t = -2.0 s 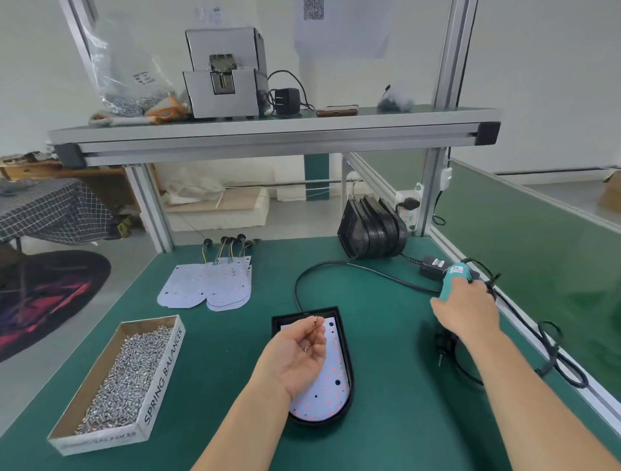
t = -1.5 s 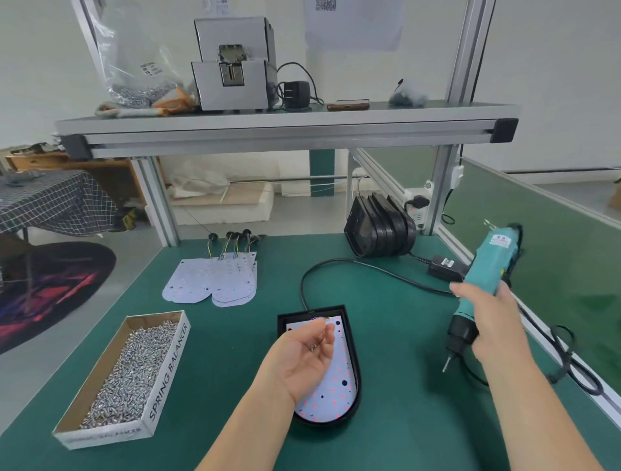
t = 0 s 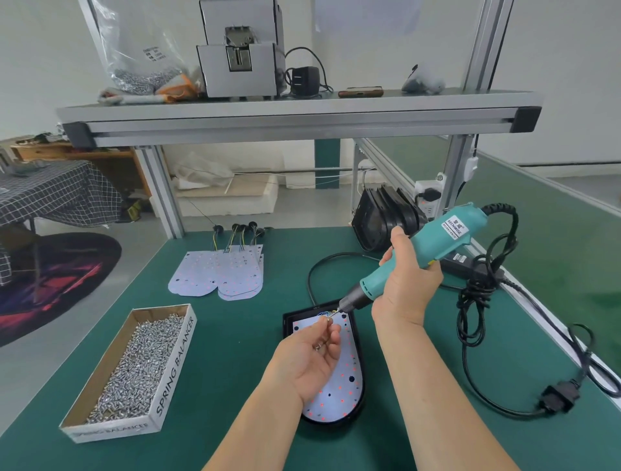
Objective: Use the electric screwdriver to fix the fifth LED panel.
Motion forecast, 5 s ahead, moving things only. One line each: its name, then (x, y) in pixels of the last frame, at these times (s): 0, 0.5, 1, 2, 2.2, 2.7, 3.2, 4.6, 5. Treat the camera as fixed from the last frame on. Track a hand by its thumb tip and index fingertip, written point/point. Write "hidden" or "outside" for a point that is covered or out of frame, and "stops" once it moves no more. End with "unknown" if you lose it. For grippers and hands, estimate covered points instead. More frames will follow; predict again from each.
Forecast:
teal electric screwdriver: (415, 254) (414, 256) (413, 255) (416, 252) (427, 246) (409, 243) (403, 253) (452, 252) (467, 300)
few small silver screws: (319, 346) (319, 345) (319, 345) (329, 344) (328, 344) hidden hidden hidden (295, 356)
left hand: (331, 322)/(336, 323) (331, 322)/(335, 323) (331, 322)/(336, 323) (325, 315)/(346, 320) (323, 322)/(341, 325) (340, 337)/(328, 338) (339, 336)/(329, 339) (343, 336)/(335, 334) (316, 348)/(331, 325)
right hand: (394, 229)/(404, 241) (393, 230)/(403, 244) (392, 230)/(402, 242) (394, 228)/(398, 248) (403, 221)/(407, 241) (381, 230)/(388, 253) (376, 239)/(384, 259) (429, 223)/(433, 242) (446, 272)/(455, 284)

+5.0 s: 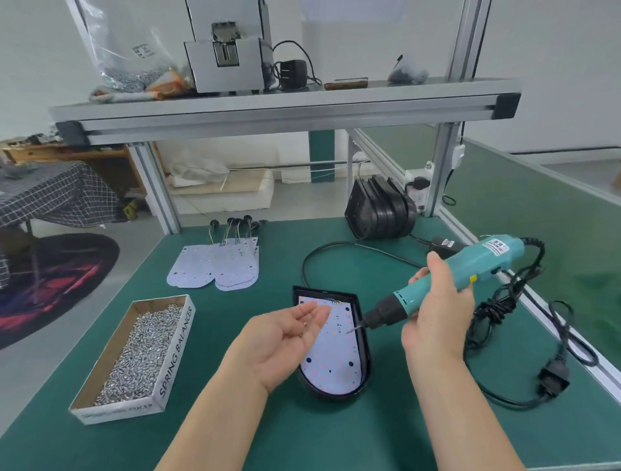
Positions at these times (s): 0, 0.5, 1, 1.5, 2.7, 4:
teal electric screwdriver: (448, 278) (460, 283) (469, 281) (469, 282) (437, 274) (374, 279)
few small silver screws: (288, 337) (309, 338) (334, 339) (338, 340) hidden hidden
left hand: (308, 328)/(322, 307) (314, 315)/(317, 327) (337, 347)/(344, 337) (341, 347)/(343, 339) (291, 308)/(282, 338) (317, 340)/(302, 352)
right hand: (428, 253)/(437, 264) (436, 256)/(446, 268) (440, 258)/(451, 270) (439, 260)/(449, 273) (407, 259)/(416, 265) (344, 277)/(357, 291)

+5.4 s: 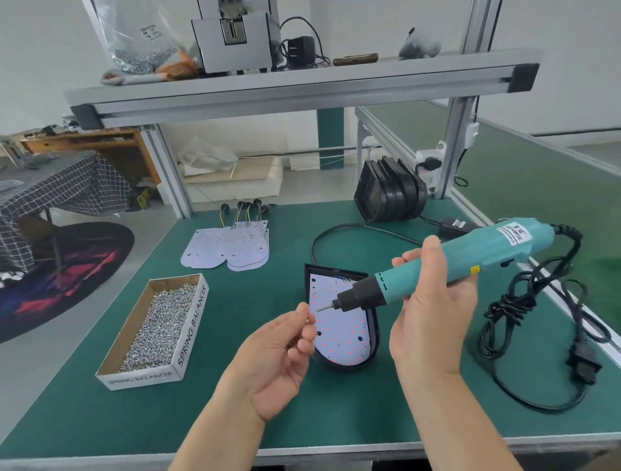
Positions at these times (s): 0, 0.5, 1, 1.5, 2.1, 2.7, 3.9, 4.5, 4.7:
teal electric screwdriver: (448, 262) (458, 257) (460, 256) (456, 254) (449, 248) (441, 218) (366, 204) (367, 204) (436, 184)
few small silver screws: (309, 320) (319, 314) (320, 315) (322, 314) (327, 309) hidden hidden hidden hidden
left hand: (309, 309)/(313, 320) (319, 327)/(328, 314) (319, 324)/(323, 313) (321, 321)/(325, 312) (321, 315)/(326, 310) (302, 278)/(291, 308) (335, 294)/(320, 299) (334, 295)/(315, 300) (334, 295)/(319, 302)
right hand: (430, 239)/(430, 247) (430, 240)/(437, 245) (434, 240)/(440, 245) (431, 238)/(430, 241) (421, 234)/(428, 243) (412, 205)/(423, 214) (343, 207)/(359, 212) (344, 207)/(358, 214) (414, 177)/(427, 183)

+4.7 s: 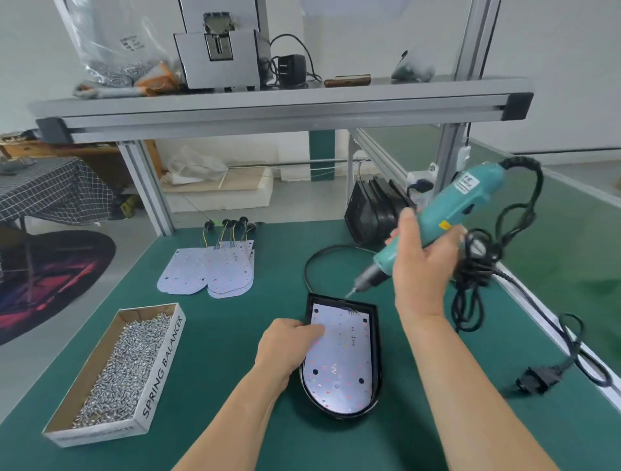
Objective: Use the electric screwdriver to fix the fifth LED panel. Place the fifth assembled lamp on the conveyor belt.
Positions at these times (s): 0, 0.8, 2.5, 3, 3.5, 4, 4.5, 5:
teal electric screwdriver: (432, 221) (481, 303) stops
assembled lamp, LED panel in black housing: (341, 355) (336, 343) hidden hidden outside outside hidden hidden
left hand: (321, 331)/(305, 338) (311, 322)/(298, 334) unknown
right hand: (407, 211)/(420, 216) (432, 285)/(429, 264) unknown

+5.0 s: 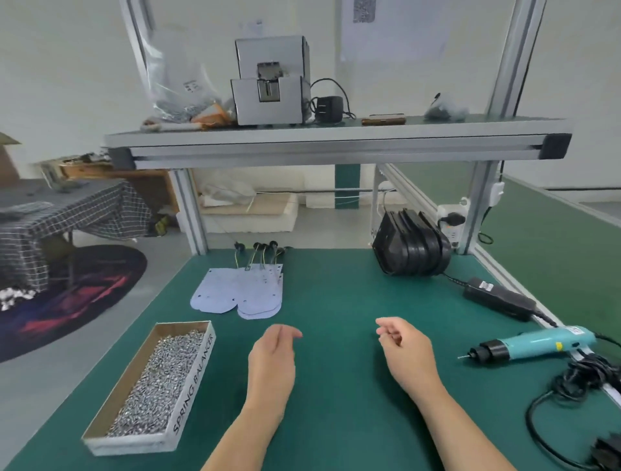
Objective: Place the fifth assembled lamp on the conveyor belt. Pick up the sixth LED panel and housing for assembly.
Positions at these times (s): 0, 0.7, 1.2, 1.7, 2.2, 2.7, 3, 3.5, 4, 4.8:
white LED panel with black cable: (259, 290) (259, 290) (259, 290) (262, 295) (262, 294) (264, 282) (273, 283) (326, 280) (388, 252) (333, 244)
empty black lamp housing: (389, 244) (389, 244) (389, 244) (392, 243) (380, 243) (361, 271) (365, 308) (372, 321) (353, 369) (365, 362)
left hand: (282, 333)/(301, 336) (183, 350)/(197, 338) (257, 285)/(252, 283) (268, 256)/(266, 255) (258, 257)/(263, 255) (259, 223)/(272, 225) (258, 228)/(282, 208) (312, 206)/(341, 181) (355, 177)/(411, 110) (304, 180)/(334, 122)
right hand: (384, 333)/(374, 324) (391, 326)/(381, 320) (396, 267)/(405, 284) (400, 264)/(400, 283) (405, 270)/(396, 286) (395, 292)/(388, 314) (386, 341)/(376, 360) (379, 341)/(376, 341) (358, 332)/(366, 320) (471, 329)/(469, 358)

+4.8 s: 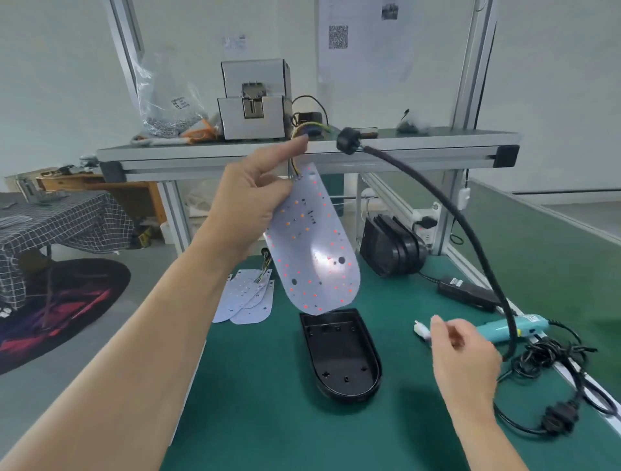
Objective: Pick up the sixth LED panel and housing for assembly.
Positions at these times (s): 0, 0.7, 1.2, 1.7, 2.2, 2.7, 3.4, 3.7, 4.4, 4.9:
white LED panel with black cable: (311, 245) (272, 349) (275, 357) (269, 359) (261, 339) (328, 338) (312, 308) (296, 302) (291, 319) (288, 335)
empty black lamp housing: (341, 353) (341, 353) (341, 353) (341, 353) (341, 353) (341, 353) (349, 308) (335, 305) (333, 327) (333, 341)
left hand: (284, 190)/(308, 140) (268, 302)/(286, 277) (295, 353)/(248, 331) (289, 363)/(247, 327) (251, 336)/(254, 340) (318, 342)/(325, 328) (299, 304)/(311, 281) (282, 301)/(297, 277) (279, 315)/(295, 293) (273, 328)/(290, 309)
right hand: (436, 317)/(435, 343) (423, 368)/(402, 333) (416, 391)/(395, 383) (411, 291)/(397, 284) (363, 274)/(353, 275) (351, 273)/(350, 274) (359, 293)/(338, 265) (395, 310)/(378, 305) (342, 248)/(341, 244) (341, 262)/(339, 217)

